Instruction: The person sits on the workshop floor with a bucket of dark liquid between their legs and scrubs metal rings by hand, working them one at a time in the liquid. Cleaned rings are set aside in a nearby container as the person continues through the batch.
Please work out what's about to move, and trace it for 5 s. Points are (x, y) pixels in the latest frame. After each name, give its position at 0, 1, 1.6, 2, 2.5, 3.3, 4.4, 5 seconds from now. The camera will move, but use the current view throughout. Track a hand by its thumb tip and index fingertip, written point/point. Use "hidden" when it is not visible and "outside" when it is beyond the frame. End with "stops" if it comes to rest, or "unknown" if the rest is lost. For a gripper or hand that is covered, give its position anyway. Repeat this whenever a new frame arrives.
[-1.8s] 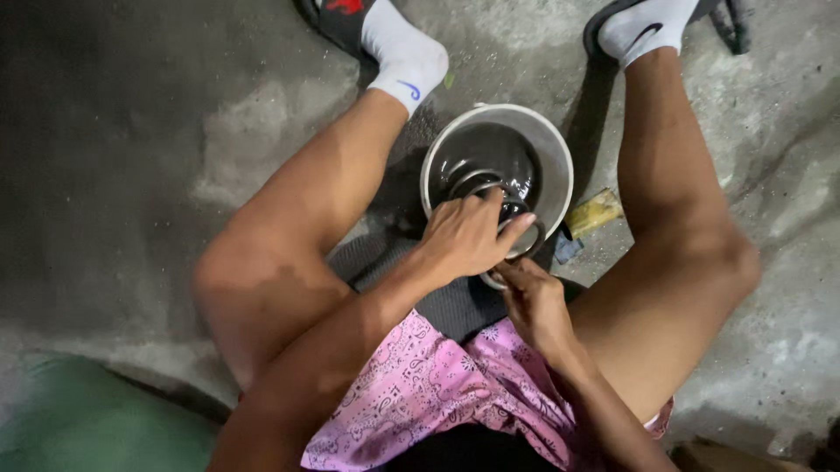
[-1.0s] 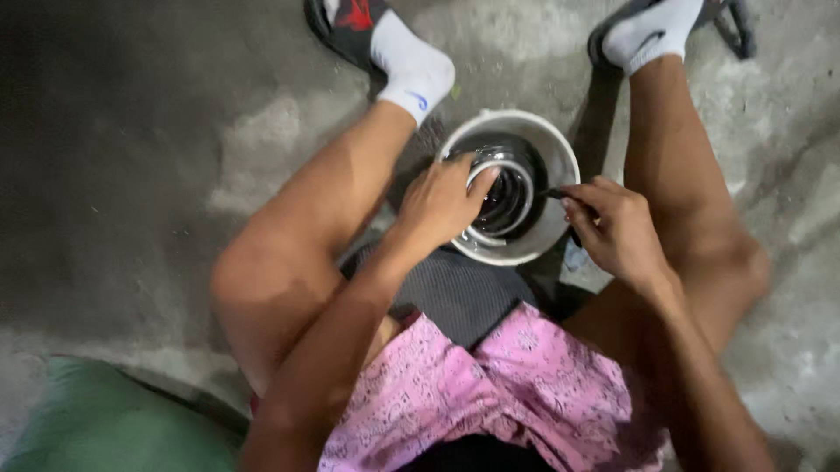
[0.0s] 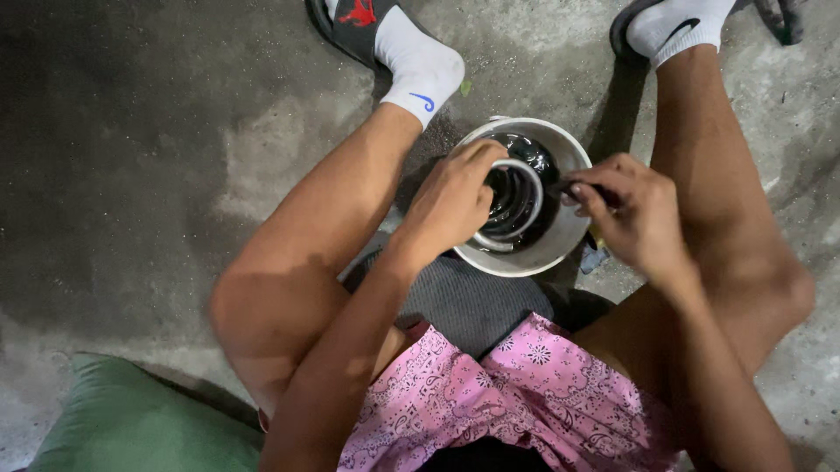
metal coil spring: (505, 202) (490, 188) (485, 197) (469, 199) (467, 201) (477, 204) (492, 216) (492, 204)
small dark piece of sandpaper: (567, 191) (510, 213) (491, 237) (523, 208) (499, 217) (495, 216) (507, 199) (500, 201)
left hand: (482, 186)/(503, 150) (459, 172)/(487, 141) (450, 180)/(479, 146) (437, 187)/(469, 153) (433, 194)/(462, 160) (449, 187)/(483, 154) (463, 200)/(496, 175) (457, 196)/(496, 161)
right hand: (579, 194)/(567, 180) (528, 230)/(509, 202) (512, 256)/(493, 230) (533, 225)/(527, 211) (505, 227)/(501, 219) (506, 220)/(503, 212) (519, 205)/(514, 194) (520, 199)/(511, 193)

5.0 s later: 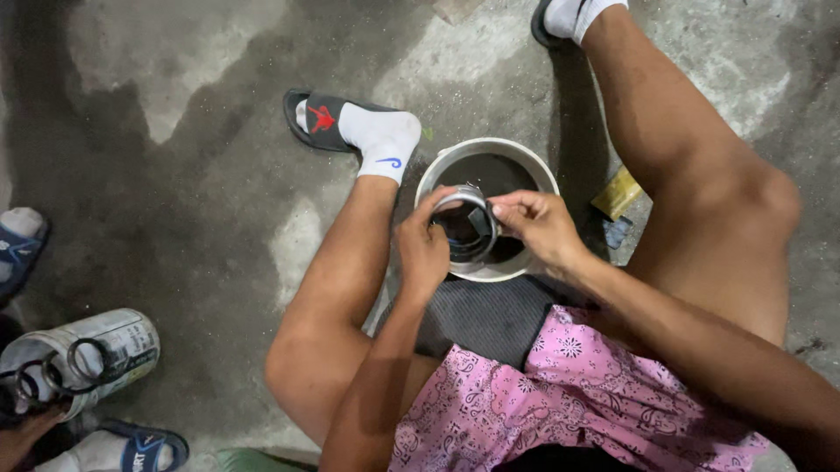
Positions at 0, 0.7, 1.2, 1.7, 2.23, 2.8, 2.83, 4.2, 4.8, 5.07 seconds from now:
metal coil spring: (465, 226) (473, 228) (473, 229) (475, 230) (473, 218) (461, 202) (463, 199) (473, 195) (467, 198) (459, 196)
small dark piece of sandpaper: (482, 218) (480, 208) (489, 218) (509, 218) (519, 203) hidden hidden (496, 222) (520, 198) (514, 206)
left hand: (432, 230)/(452, 188) (443, 232)/(463, 193) (448, 224)/(451, 206) (449, 222)/(447, 191) (443, 211)/(454, 185) (431, 199)/(455, 168) (431, 200)/(455, 171) (485, 243)/(464, 229) (483, 246)/(456, 233) (483, 233)/(455, 227)
right hand: (499, 209)/(490, 207) (492, 200)/(487, 195) (502, 220)/(496, 208) (510, 228)/(511, 221) (532, 212)/(532, 212) (539, 242)/(530, 235) (536, 243)/(527, 236) (513, 238)/(501, 227) (532, 212)/(522, 198) (509, 250)/(490, 229)

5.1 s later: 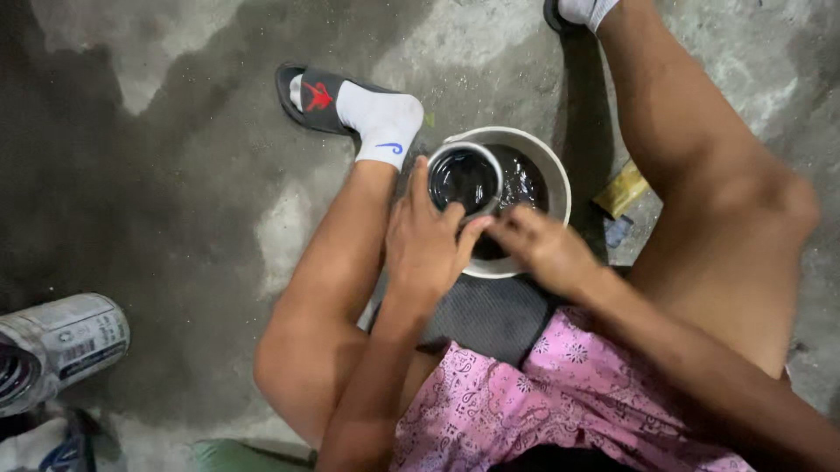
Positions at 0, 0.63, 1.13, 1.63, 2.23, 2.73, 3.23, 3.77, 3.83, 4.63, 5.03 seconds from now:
metal coil spring: (465, 181) (473, 181) (466, 185) (474, 181) (473, 179) (475, 178) (485, 181) (473, 189) (477, 190) (470, 188) (467, 184)
small dark piece of sandpaper: (521, 193) (506, 211) (494, 223) hidden hidden (523, 187) (515, 167) (507, 191) (500, 177) (486, 218) (495, 203)
left hand: (488, 221)/(459, 213) (497, 221)/(464, 219) (486, 229)/(455, 227) (479, 224)/(461, 217) (481, 221)/(462, 214) (484, 222)/(464, 217) (477, 214)/(489, 158) (459, 228)/(484, 148) (460, 227)/(487, 150) (465, 222)/(473, 141) (460, 214)/(469, 138)
right hand: (512, 239)/(494, 216) (508, 236)/(496, 222) (505, 237)/(497, 221) (514, 219)/(507, 207) (509, 209)/(518, 214) (529, 195)/(522, 183) (517, 172)/(519, 171) (505, 191)/(513, 195) (506, 179)/(515, 184) (487, 216)/(499, 221) (493, 202)/(503, 209)

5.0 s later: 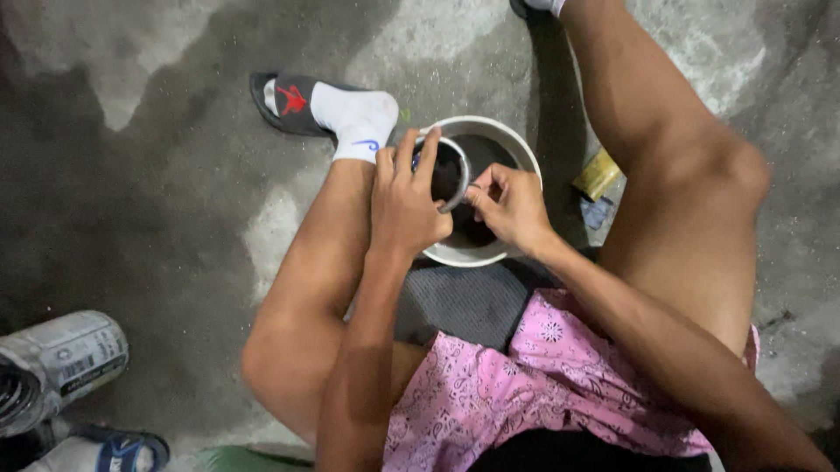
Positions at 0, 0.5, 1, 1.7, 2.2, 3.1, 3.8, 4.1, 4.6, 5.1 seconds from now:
small dark piece of sandpaper: (471, 191) (498, 131) (496, 150) (488, 180) (476, 176) (463, 170) (474, 164) (459, 201) (463, 193) hidden
left hand: (435, 205)/(435, 129) (432, 213)/(429, 136) (434, 212)/(429, 134) (434, 209)/(431, 134) (437, 219)/(438, 141) (432, 217)/(431, 140) (426, 221)/(425, 145) stops
right hand: (469, 191)/(479, 197) (500, 129)/(505, 126) (506, 145)/(506, 143) (480, 180)/(480, 150) (472, 184)/(485, 174) (466, 176)/(477, 176) (477, 158)/(487, 158) (459, 198)/(472, 193) (457, 196)/(470, 192) (481, 213)/(488, 216)

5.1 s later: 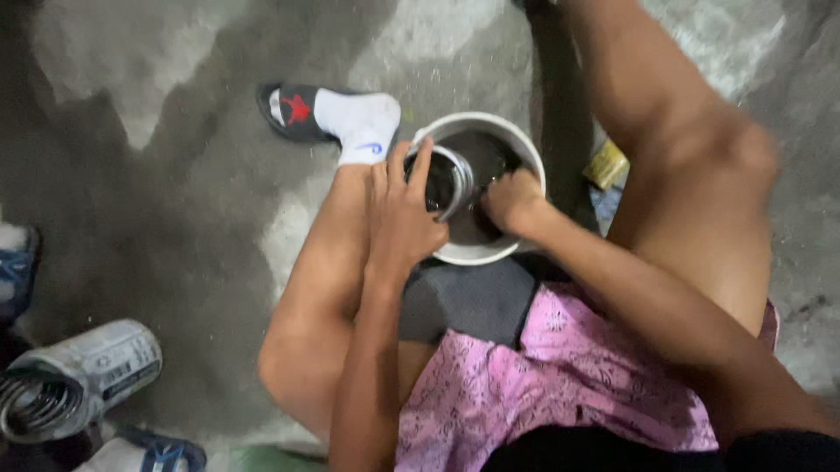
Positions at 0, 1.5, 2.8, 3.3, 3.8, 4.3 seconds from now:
metal coil spring: (438, 182) (437, 193) (455, 163) (464, 154) stops
small dark piece of sandpaper: hidden hidden (488, 157) (531, 122) (489, 124) (481, 183)
left hand: (433, 217)/(427, 140) (461, 229)/(406, 152) (484, 209)/(456, 212) (490, 208)/(462, 206) stops
right hand: (493, 208)/(501, 210) (505, 189)/(509, 192) (521, 162)/(484, 156) (547, 108)/(540, 113) (507, 148)/(489, 132) (507, 185)/(480, 178)

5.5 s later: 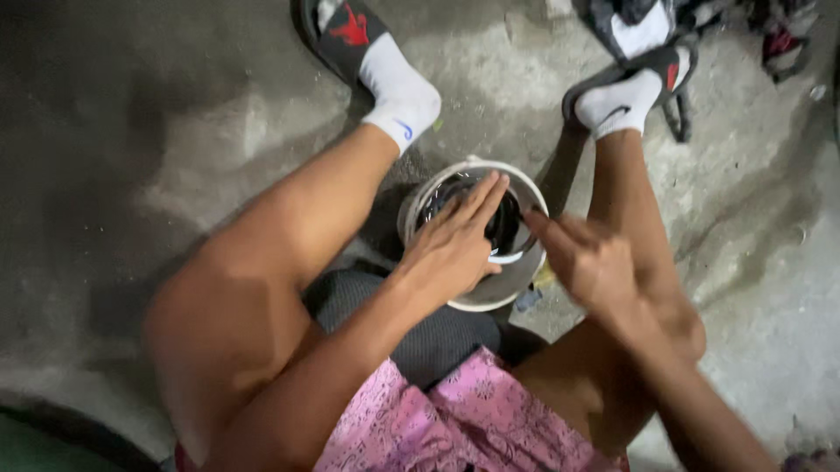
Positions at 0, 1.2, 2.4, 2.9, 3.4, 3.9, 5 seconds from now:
metal coil spring: (488, 223) (482, 227) (486, 223) (486, 214) (486, 216) (480, 212) (476, 200)
small dark piece of sandpaper: (529, 214) (518, 272) (539, 261) (557, 222) (523, 207) hidden (506, 240)
left hand: (493, 273)/(469, 258) (503, 278)/(490, 263) (489, 287)/(460, 279) (475, 272)/(438, 263) (483, 272)/(452, 260) (450, 245)/(451, 243) (486, 231)/(479, 217)
right hand: (549, 244)/(533, 217) (527, 276)/(526, 276) (560, 277)/(543, 267) (573, 238)/(566, 215) (541, 221)/(531, 209) (508, 244)/(509, 242) (511, 253)/(506, 234)

